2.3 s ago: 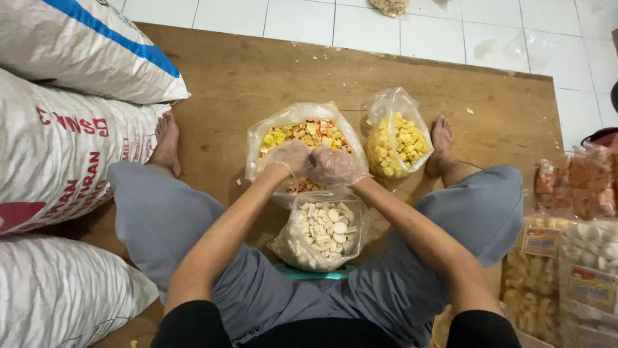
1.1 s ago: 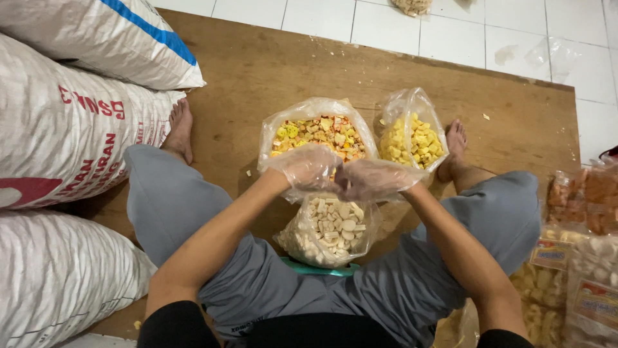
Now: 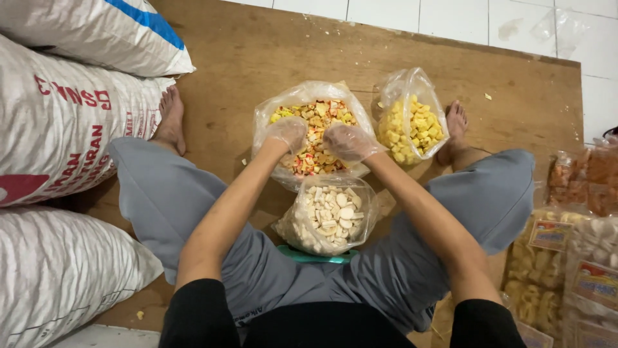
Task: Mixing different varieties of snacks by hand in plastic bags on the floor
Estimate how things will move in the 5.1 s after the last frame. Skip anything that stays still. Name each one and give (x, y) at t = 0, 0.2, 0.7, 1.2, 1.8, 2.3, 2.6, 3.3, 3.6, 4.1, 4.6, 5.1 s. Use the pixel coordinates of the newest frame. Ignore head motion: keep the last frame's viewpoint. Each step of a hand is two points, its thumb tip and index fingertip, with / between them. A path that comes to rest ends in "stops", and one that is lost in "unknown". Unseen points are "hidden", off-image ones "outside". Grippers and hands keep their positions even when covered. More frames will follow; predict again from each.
left hand: (300, 145)/(293, 139) (301, 145)/(296, 142) (303, 143)/(301, 142) (307, 129)/(315, 127) (335, 162)/(329, 161) (306, 144)/(308, 142) (306, 142)/(306, 139) (325, 147)/(312, 151) (325, 187)/(317, 179) (332, 178)/(330, 187) (314, 147)/(316, 152) (316, 152)/(313, 147)
right hand: (329, 134)/(338, 136) (323, 145)/(335, 148) (331, 139)/(338, 142) (309, 142)/(318, 131) (340, 190)/(339, 186) (331, 144)/(338, 141) (322, 144)/(326, 143) (323, 152)/(327, 150) (341, 185)/(338, 181) (340, 212)/(341, 206) (346, 151)/(341, 148) (329, 150)/(334, 144)

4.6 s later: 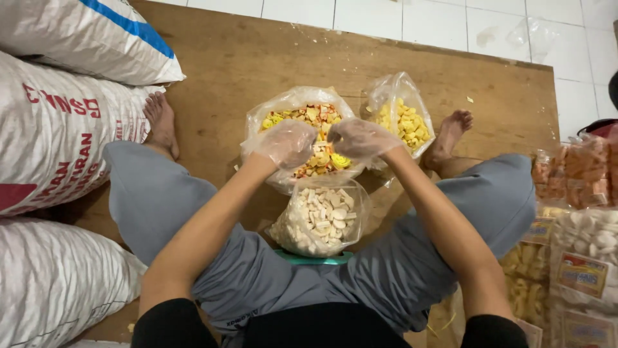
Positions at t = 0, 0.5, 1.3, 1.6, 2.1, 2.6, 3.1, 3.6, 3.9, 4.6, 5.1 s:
left hand: (305, 147)/(308, 152) (307, 153)/(305, 149) (309, 139)/(305, 138) (310, 135)/(301, 135) (322, 165)/(315, 165) (304, 141)/(303, 142) (315, 144)/(313, 145) (311, 147)/(309, 147) (311, 146)/(307, 148) (342, 152)/(327, 147) (311, 153)/(310, 151)
right hand: (337, 150)/(332, 147) (320, 151)/(325, 145) (308, 140)/(313, 142) (318, 138)/(313, 126) (336, 107)/(344, 93) (321, 161)/(338, 159) (321, 153)/(325, 149) (316, 152)/(322, 143) (320, 158)/(323, 148) (330, 149)/(336, 146) (341, 172)/(334, 158)

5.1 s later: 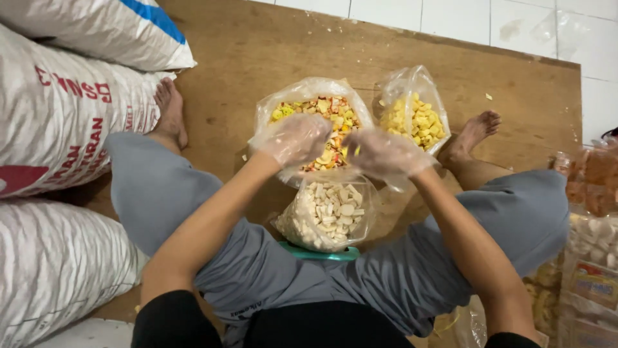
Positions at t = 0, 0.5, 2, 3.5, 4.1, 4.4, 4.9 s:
left hand: (321, 149)/(319, 146) (323, 136)/(317, 137) (330, 189)/(325, 192) (324, 138)/(320, 140) (334, 207)/(324, 202) (330, 200)/(319, 195) (323, 149)/(317, 152)
right hand: (351, 169)/(344, 154) (341, 145)/(341, 145) (343, 197)/(342, 189) (320, 140)/(329, 136) (349, 203)/(348, 202) (348, 201)/(349, 199) (339, 160)/(334, 156)

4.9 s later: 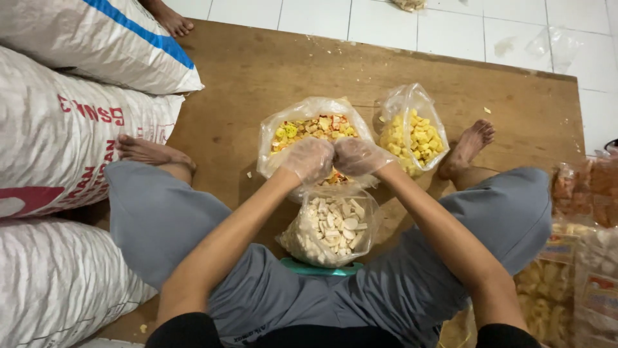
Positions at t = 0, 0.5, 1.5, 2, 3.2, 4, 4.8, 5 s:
mixed colorful snack pieces: (317, 135) (317, 135) (317, 135) (317, 135) (317, 135) (317, 135) (317, 151) (316, 152)
left hand: (326, 163)/(321, 165) (313, 155)/(313, 151) (304, 161)/(304, 160) (295, 143)/(294, 146) (342, 195)/(335, 195) (319, 169)/(316, 162) (294, 165)/(293, 164) (293, 159)/(292, 160)
right hand: (342, 173)/(337, 169) (336, 142)/(348, 141) (326, 148)/(336, 149) (331, 148)/(331, 156) (345, 192)/(349, 190) (339, 163)/(335, 156) (338, 166)/(333, 162) (335, 160)/(328, 162)

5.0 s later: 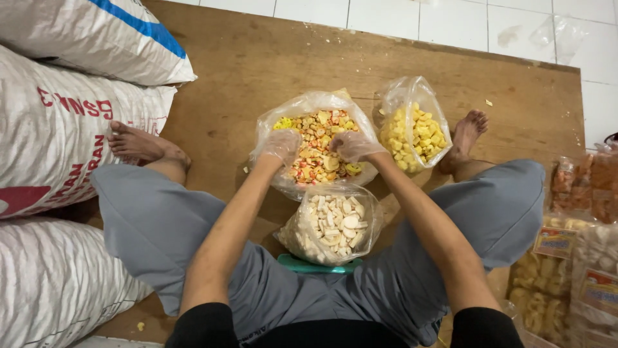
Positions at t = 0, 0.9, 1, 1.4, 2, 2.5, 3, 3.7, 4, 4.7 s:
mixed colorful snack pieces: (317, 145) (318, 144) (318, 145) (315, 151) (319, 153) (322, 156) (317, 163) (317, 147) (315, 144) (315, 133)
left hand: (291, 151)/(290, 152) (306, 161)/(302, 157) (302, 157)/(295, 155) (304, 130)/(296, 132) (309, 132)/(303, 129) (312, 129)/(308, 121) (329, 158)/(319, 152) (305, 167)/(300, 162) (306, 168)/(300, 167) (308, 156)/(302, 155)
right hand: (335, 152)/(327, 154) (334, 157)/(332, 152) (333, 150)/(333, 149) (308, 127)/(313, 131) (322, 138)/(314, 131) (315, 131)/(319, 134) (332, 158)/(335, 156) (358, 177)/(351, 172) (356, 175)/(348, 175) (328, 174)/(336, 175)

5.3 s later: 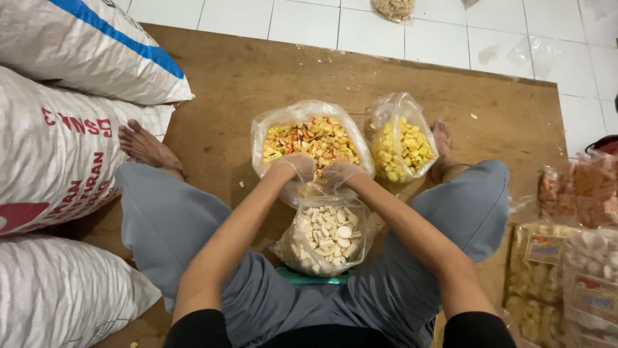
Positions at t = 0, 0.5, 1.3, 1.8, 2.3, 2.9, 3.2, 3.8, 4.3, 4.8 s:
left hand: (306, 187)/(302, 181) (300, 164)/(294, 160) (294, 155)/(295, 150) (297, 158)/(300, 161) (305, 163)/(303, 161) (306, 159)/(305, 153) (307, 163)/(305, 156) (326, 154)/(318, 154) (343, 205)/(339, 206) (311, 164)/(308, 166)
right hand: (322, 182)/(323, 183) (324, 162)/(326, 165) (323, 149)/(325, 136) (320, 168)/(330, 166) (329, 162)/(334, 163) (323, 170)/(331, 170) (322, 167)/(326, 166) (321, 164)/(323, 146) (354, 195)/(344, 196) (336, 165)/(335, 168)

